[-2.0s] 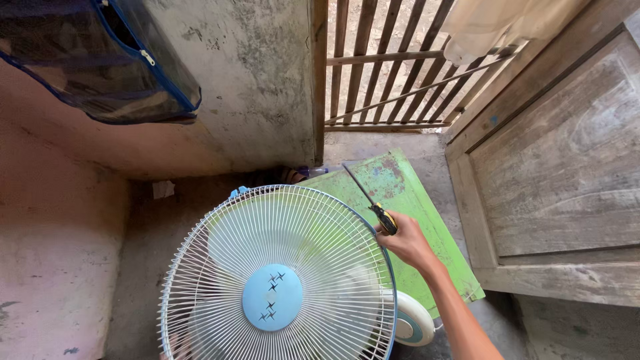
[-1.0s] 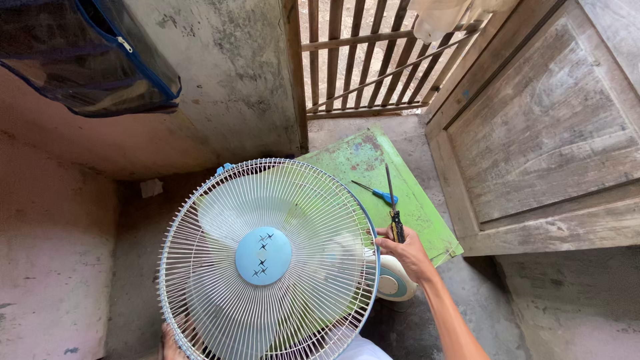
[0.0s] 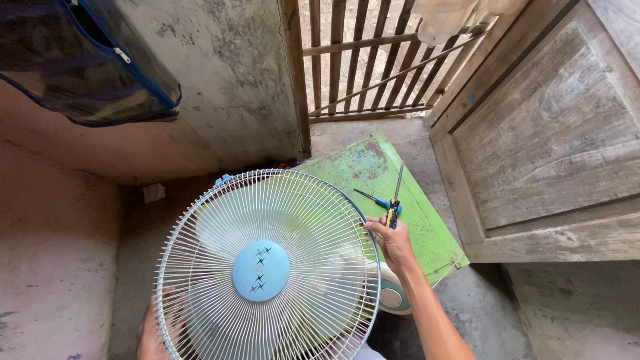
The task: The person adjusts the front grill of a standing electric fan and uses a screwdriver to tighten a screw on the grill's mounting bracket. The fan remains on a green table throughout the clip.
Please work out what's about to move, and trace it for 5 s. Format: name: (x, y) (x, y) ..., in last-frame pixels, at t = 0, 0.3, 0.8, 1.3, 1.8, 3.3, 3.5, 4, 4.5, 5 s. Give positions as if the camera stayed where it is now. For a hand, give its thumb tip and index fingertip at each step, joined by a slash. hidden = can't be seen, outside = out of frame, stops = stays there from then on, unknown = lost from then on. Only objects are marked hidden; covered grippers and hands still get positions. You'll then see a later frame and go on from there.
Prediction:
white and blue electric fan with wire grill: (261, 270) (261, 275) (264, 277) (271, 273) (276, 276) (277, 256) (264, 254) (257, 238) (264, 253) (270, 249)
black and yellow handled screwdriver: (394, 203) (378, 187) (368, 166) (343, 155) (326, 150) (402, 233) (397, 253) (401, 246) (377, 164) (345, 143)
left hand: (151, 303)/(167, 294) (152, 285)/(163, 279) (163, 256)/(171, 256) (182, 228)/(194, 228) (190, 225)/(200, 225) (181, 342)/(180, 330) (155, 314)/(164, 303) (147, 260)/(158, 260) (276, 163)/(262, 155) (297, 144)/(286, 146)
right hand: (369, 225)/(383, 226) (355, 203)/(370, 209) (346, 190)/(359, 189) (329, 179)/(341, 181) (318, 174)/(325, 176) (377, 243)/(379, 242) (370, 264)/(371, 259) (388, 254)/(384, 264) (385, 169)/(385, 167) (357, 145)/(352, 144)

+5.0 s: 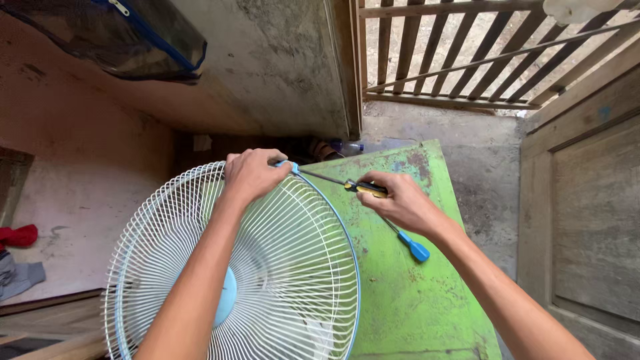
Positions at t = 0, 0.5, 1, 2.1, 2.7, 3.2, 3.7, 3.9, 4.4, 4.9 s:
white and blue electric fan with wire grill: (218, 294) (200, 286) (206, 274) (204, 286) (203, 290) (205, 289) (203, 289) stops
left hand: (293, 167)/(285, 162) (299, 175)/(284, 165) (281, 151)/(276, 177) (278, 159)/(276, 166) (276, 157)/(275, 165) (295, 160)/(286, 174) (302, 174)/(286, 168) stops
right hand: (363, 195)/(362, 188) (361, 199)/(365, 178) (357, 179)/(357, 207) (345, 196)/(355, 184) (356, 194)/(362, 195) (346, 186)/(356, 180) (354, 200)/(365, 197) (355, 187)/(358, 179) (357, 198)/(368, 193) (355, 193)/(375, 186)

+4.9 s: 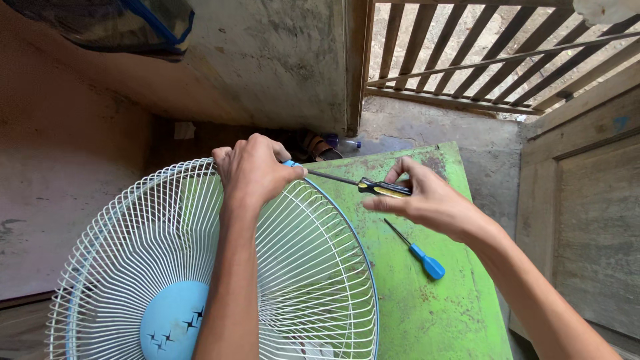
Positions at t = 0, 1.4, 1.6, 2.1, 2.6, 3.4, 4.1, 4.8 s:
white and blue electric fan with wire grill: (182, 321) (189, 331) (191, 332) (191, 330) (191, 332) (188, 330) (188, 322) (185, 328)
black and yellow handled screwdriver: (365, 185) (372, 189) (373, 189) (373, 188) (373, 190) (372, 187) (370, 196) (372, 200)
left hand: (304, 175)/(288, 165) (309, 179)/(292, 166) (311, 180)/(294, 166) (311, 180)/(294, 168) (310, 177)/(295, 166) (312, 179)/(294, 166) (276, 144)/(279, 172) (279, 139)/(279, 172)
right hand: (373, 202)/(395, 194) (391, 173)/(395, 193) (391, 207)/(400, 196) (381, 198)/(399, 197) (394, 180)/(398, 215) (391, 171)/(388, 209) (384, 211)/(392, 206) (372, 216)/(393, 211)

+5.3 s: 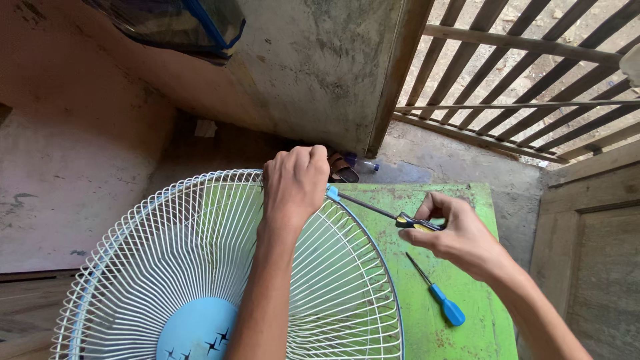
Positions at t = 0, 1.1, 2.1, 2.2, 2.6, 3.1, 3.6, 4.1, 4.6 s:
black and yellow handled screwdriver: (403, 220) (399, 228) (402, 227) (402, 224) (403, 228) (406, 222) (401, 225) (399, 229) (400, 233)
left hand: (313, 160)/(313, 164) (348, 205)/(322, 175) (344, 199)/(323, 177) (342, 198)/(322, 177) (342, 201)/(322, 183) (340, 198)/(321, 179) (342, 199)/(321, 179) (320, 151)/(319, 146) (314, 163)/(313, 158)
right hand: (405, 231)/(422, 229) (398, 246)/(414, 238) (411, 241)/(410, 225) (412, 234)/(413, 229) (419, 222)/(411, 239) (416, 234)/(420, 227) (415, 218)/(420, 238) (405, 226)/(396, 247) (398, 246)/(414, 235)

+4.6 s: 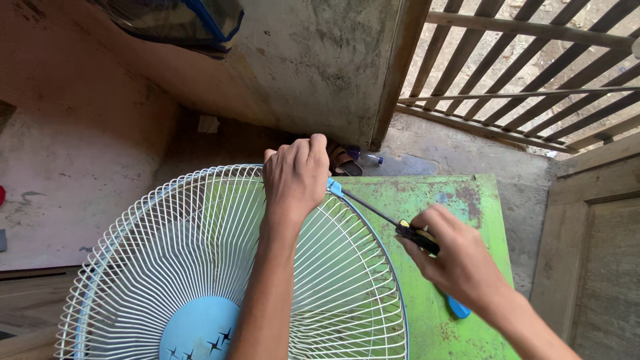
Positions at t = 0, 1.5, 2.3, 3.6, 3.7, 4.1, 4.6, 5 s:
black and yellow handled screwdriver: (404, 228) (403, 234) (403, 219) (406, 216) (402, 218) (400, 206) (399, 215) (396, 219)
left hand: (315, 156)/(315, 151) (321, 155)/(321, 155) (320, 140)/(319, 162) (368, 216)/(296, 173) (367, 220)/(297, 180) (343, 172)/(311, 194) (345, 172)/(313, 195) (334, 161)/(312, 194)
right hand: (402, 241)/(418, 229) (405, 246)/(418, 237) (421, 213)/(425, 227) (414, 239)/(411, 213) (412, 239)/(407, 208) (407, 211)/(404, 209) (413, 212)/(417, 218) (404, 232)/(405, 222)

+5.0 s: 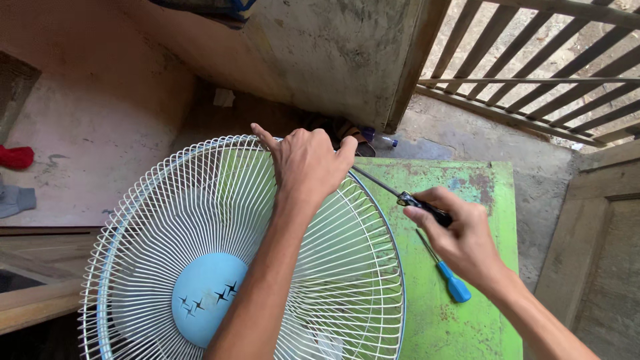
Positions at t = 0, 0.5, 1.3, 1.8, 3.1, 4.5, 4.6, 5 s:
white and blue electric fan with wire grill: (214, 299) (213, 298) (210, 297) (210, 298) (215, 299) (243, 271) (242, 269) (237, 280)
black and yellow handled screwdriver: (405, 199) (407, 198) (402, 197) (403, 199) (468, 268) outside stops
left hand: (346, 137)/(322, 169) (325, 130)/(320, 172) (323, 132)/(321, 177) (327, 131)/(320, 170) (334, 136)/(330, 159) (118, 323)/(146, 282) (114, 323)/(145, 281) (125, 324)/(150, 290)
right hand: (412, 212)/(414, 202) (417, 198)/(418, 209) (419, 194)/(419, 206) (407, 215)/(412, 208) (463, 282)/(478, 269) outside/(394, 324) outside/(391, 329) outside/(389, 328)

